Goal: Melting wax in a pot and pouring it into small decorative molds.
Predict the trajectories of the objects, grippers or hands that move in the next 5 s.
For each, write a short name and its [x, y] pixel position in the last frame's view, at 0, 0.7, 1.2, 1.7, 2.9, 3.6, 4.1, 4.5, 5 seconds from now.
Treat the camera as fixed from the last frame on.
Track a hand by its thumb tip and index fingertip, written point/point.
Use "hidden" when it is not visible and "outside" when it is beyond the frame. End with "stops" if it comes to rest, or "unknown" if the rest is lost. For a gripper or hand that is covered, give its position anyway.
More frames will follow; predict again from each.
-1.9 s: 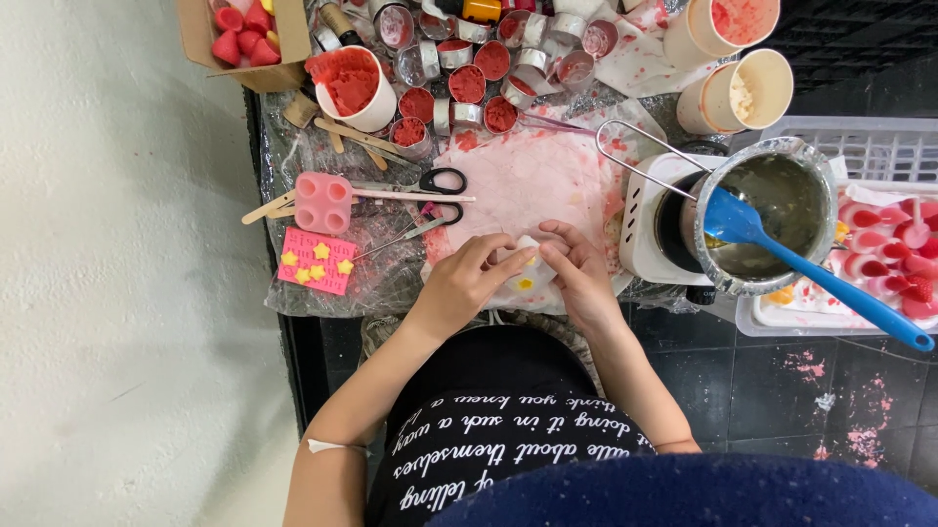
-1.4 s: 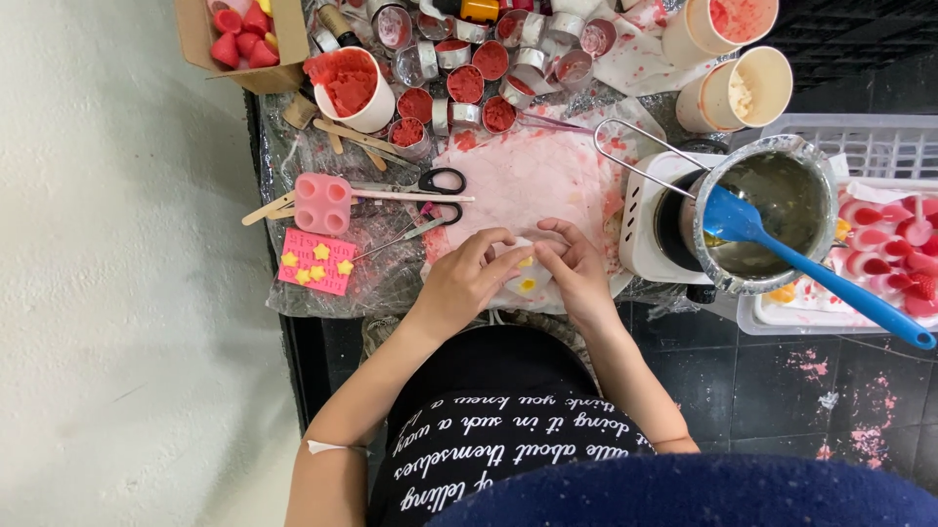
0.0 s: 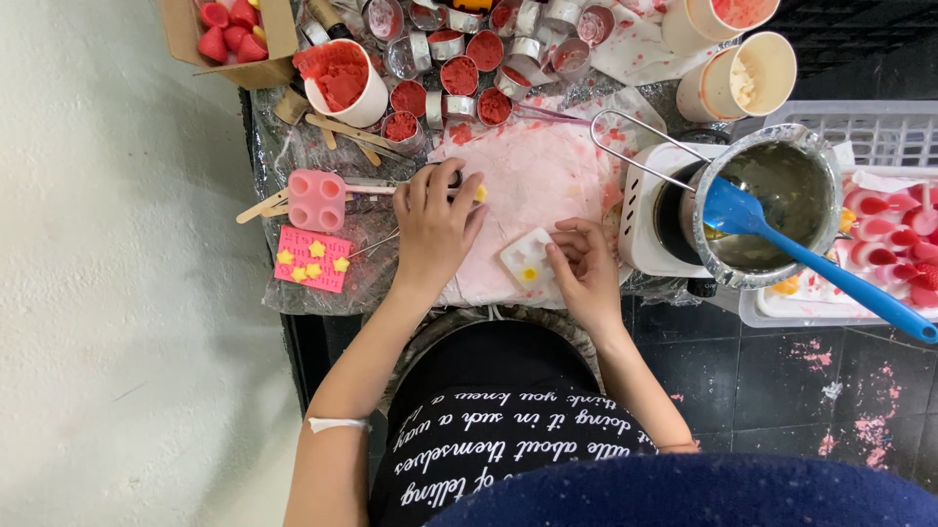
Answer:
small white silicone mold: [529, 259] [527, 259] [527, 258] [524, 253] [481, 265] hidden hidden hidden hidden
yellow wax star: [479, 192] [495, 196] [495, 196] [495, 196] [495, 196] [495, 228] [502, 248] [506, 259] [505, 260]
left hand: [483, 208]/[476, 175] [490, 204]/[481, 191] [529, 307]/[512, 233] [517, 287]/[504, 228] [474, 300]/[456, 241] [480, 246]/[474, 216] [499, 261]/[505, 233] [499, 270]/[508, 246] [504, 272]/[507, 250]
right hand: [549, 249]/[560, 226] [548, 250]/[557, 227] [551, 247]/[555, 226] [549, 256]/[557, 236] [531, 260]/[534, 233] [501, 239]/[505, 225] [515, 255]/[520, 234] [514, 262]/[517, 238] [554, 268]/[561, 255]

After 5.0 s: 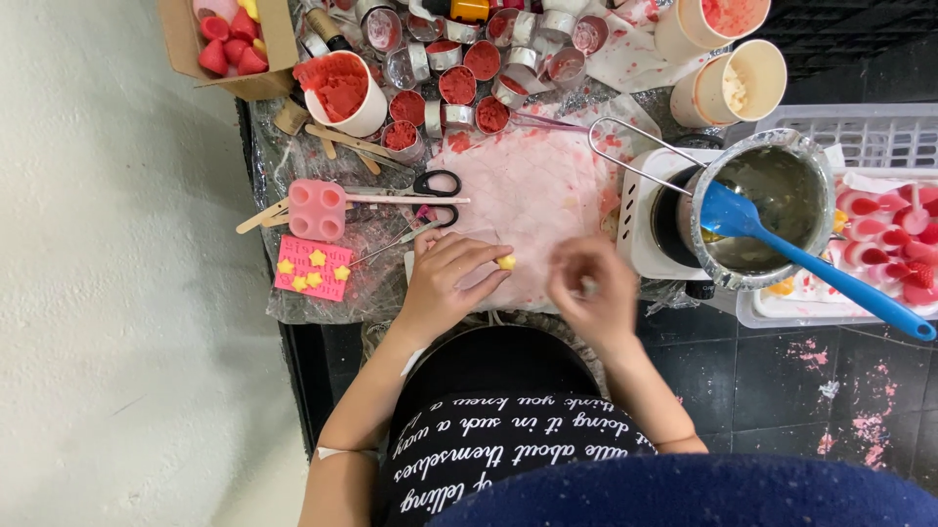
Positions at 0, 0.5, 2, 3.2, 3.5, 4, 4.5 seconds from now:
yellow wax star: [506, 262] [525, 257] [490, 237] [503, 248] stops
pink tweezers: [551, 122] [551, 122] hidden [567, 244] [566, 243] [568, 246] [576, 258]
left hand: [505, 274]/[508, 253] [518, 274]/[529, 245] [489, 252]/[489, 221] [501, 260]/[503, 240] stops
right hand: [554, 270]/[562, 256] [821, 226]/[811, 222] [555, 164]/[562, 152] [547, 244]/[553, 235] [544, 245]/[549, 238] [542, 247]/[549, 243] [543, 249]/[560, 246]

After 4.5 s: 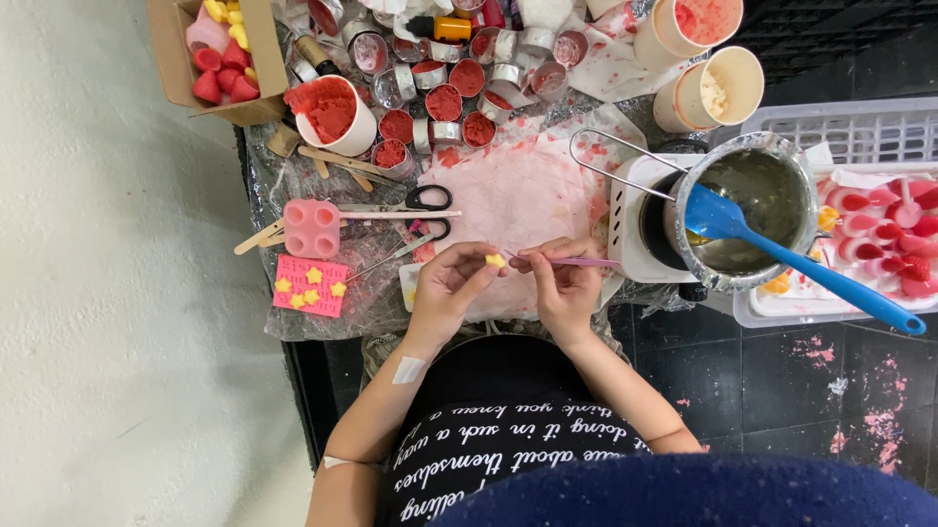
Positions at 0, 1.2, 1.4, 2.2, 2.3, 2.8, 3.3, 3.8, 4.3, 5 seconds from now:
yellow wax star: [495, 261] [498, 259] [490, 256] [497, 262] [497, 262] [496, 262] [499, 263] [499, 258] [529, 257] [527, 257]
pink tweezers: [566, 262] [573, 256] [574, 257] [563, 255] [563, 257] [562, 276] [567, 272] [674, 313] [831, 268] [811, 278]
left hand: [492, 273]/[494, 253] [493, 270]/[497, 250] [489, 269]/[492, 242] [497, 277]/[496, 254] [497, 277]/[496, 254] [496, 278]/[493, 254] [497, 277]/[498, 256] [500, 271]/[498, 250] [526, 270]/[527, 247] [524, 269]/[528, 247]
right hand: [535, 255]/[551, 251] [546, 257]/[557, 251] [547, 257]/[561, 248] [536, 258]/[548, 253] [535, 258]/[547, 255] [526, 266]/[549, 263] [534, 264]/[554, 264] [618, 279]/[653, 277] [773, 235]/[812, 244] [771, 209]/[794, 217]

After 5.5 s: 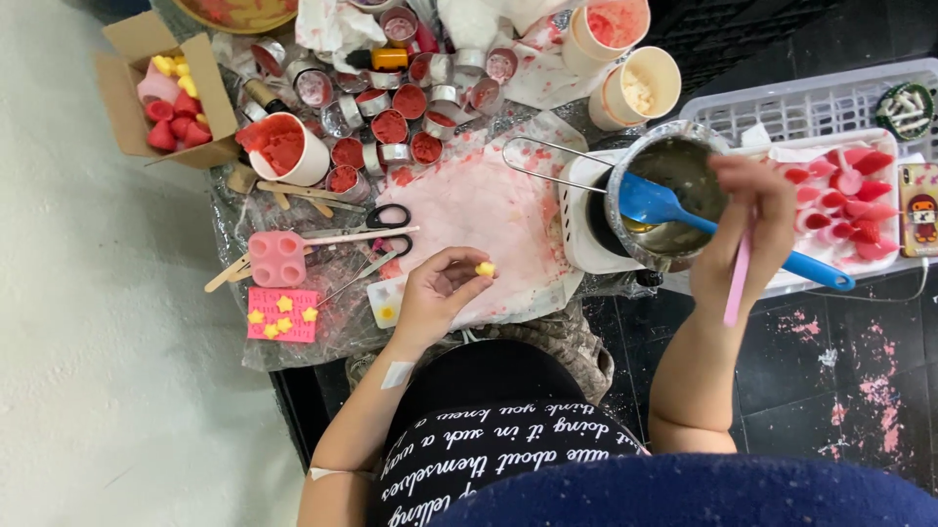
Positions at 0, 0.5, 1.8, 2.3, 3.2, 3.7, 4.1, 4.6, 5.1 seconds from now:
pink tweezers: [740, 266] [536, 307] [537, 296] [525, 283] stops
left hand: [485, 282]/[484, 259] [475, 291]/[470, 266] [476, 293]/[473, 267] [476, 293]/[474, 266] [477, 292]/[475, 268] [476, 288]/[465, 257] [481, 291]/[468, 268] [485, 296]/[475, 266] [479, 290]/[474, 261]
right hand: [739, 185]/[720, 183] [508, 272]/[488, 268] [506, 275]/[485, 272] [487, 282]/[484, 271] [492, 279]/[490, 274] [504, 273]/[495, 258] [502, 276]/[492, 264] stops

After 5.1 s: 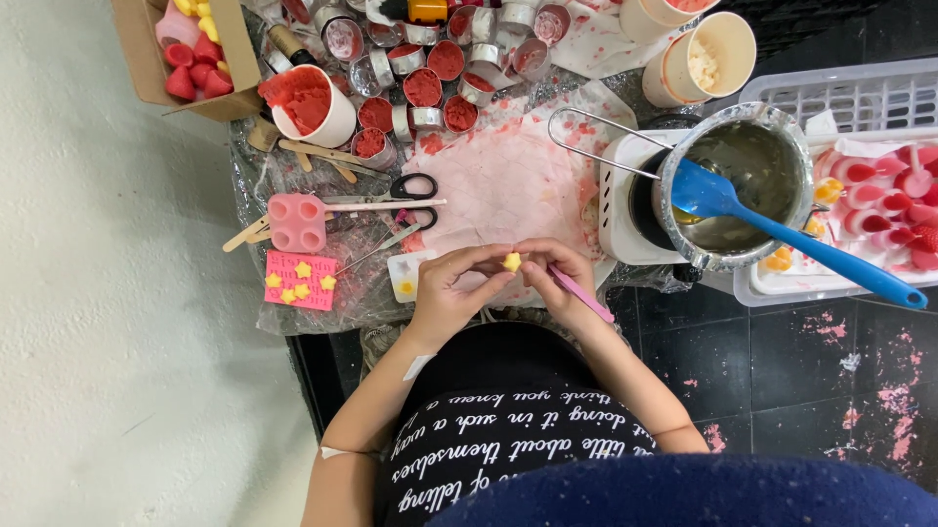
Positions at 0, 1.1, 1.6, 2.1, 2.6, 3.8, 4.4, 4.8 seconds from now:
yellow wax star: [511, 261] [517, 262] [518, 261] [377, 273] [417, 266] [425, 262] stops
pink tweezers: [577, 291] [583, 294] [581, 286] [470, 256] [438, 250] stops
left hand: [508, 276]/[507, 245] [516, 276]/[509, 254] [513, 272]/[508, 252] [389, 280]/[367, 273] [417, 276]/[415, 258] [422, 278]/[418, 263] [421, 286]/[415, 263] [436, 295]/[417, 264]
right hand: [526, 263]/[518, 249] [535, 259]/[533, 250] [528, 266]/[525, 263] [538, 237]/[523, 205] [503, 256]/[488, 238] [456, 278]/[431, 263] [450, 286]/[422, 265] [451, 287]/[426, 262]

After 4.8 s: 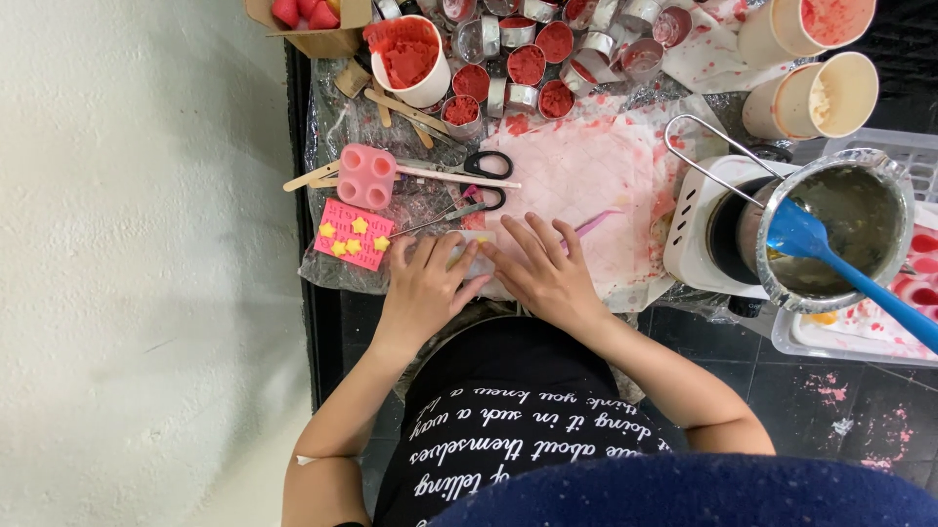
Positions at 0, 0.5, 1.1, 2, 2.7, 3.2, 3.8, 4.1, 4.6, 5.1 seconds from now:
left hand: [484, 279]/[473, 244] [478, 277]/[471, 233] [501, 293]/[473, 237] [501, 294]/[483, 232] [498, 297]/[479, 237] [494, 295]/[475, 231] [504, 298]/[483, 233] [503, 299]/[485, 235] [492, 301]/[484, 255] [483, 284]/[476, 245]
right hand: [498, 273]/[483, 243] [492, 279]/[476, 246] [500, 270]/[486, 235] [533, 253]/[517, 222] [509, 269]/[489, 239] [524, 261]/[508, 231] [524, 258]/[509, 230] [523, 261]/[507, 231] [523, 259]/[508, 231] [502, 274]/[490, 249]

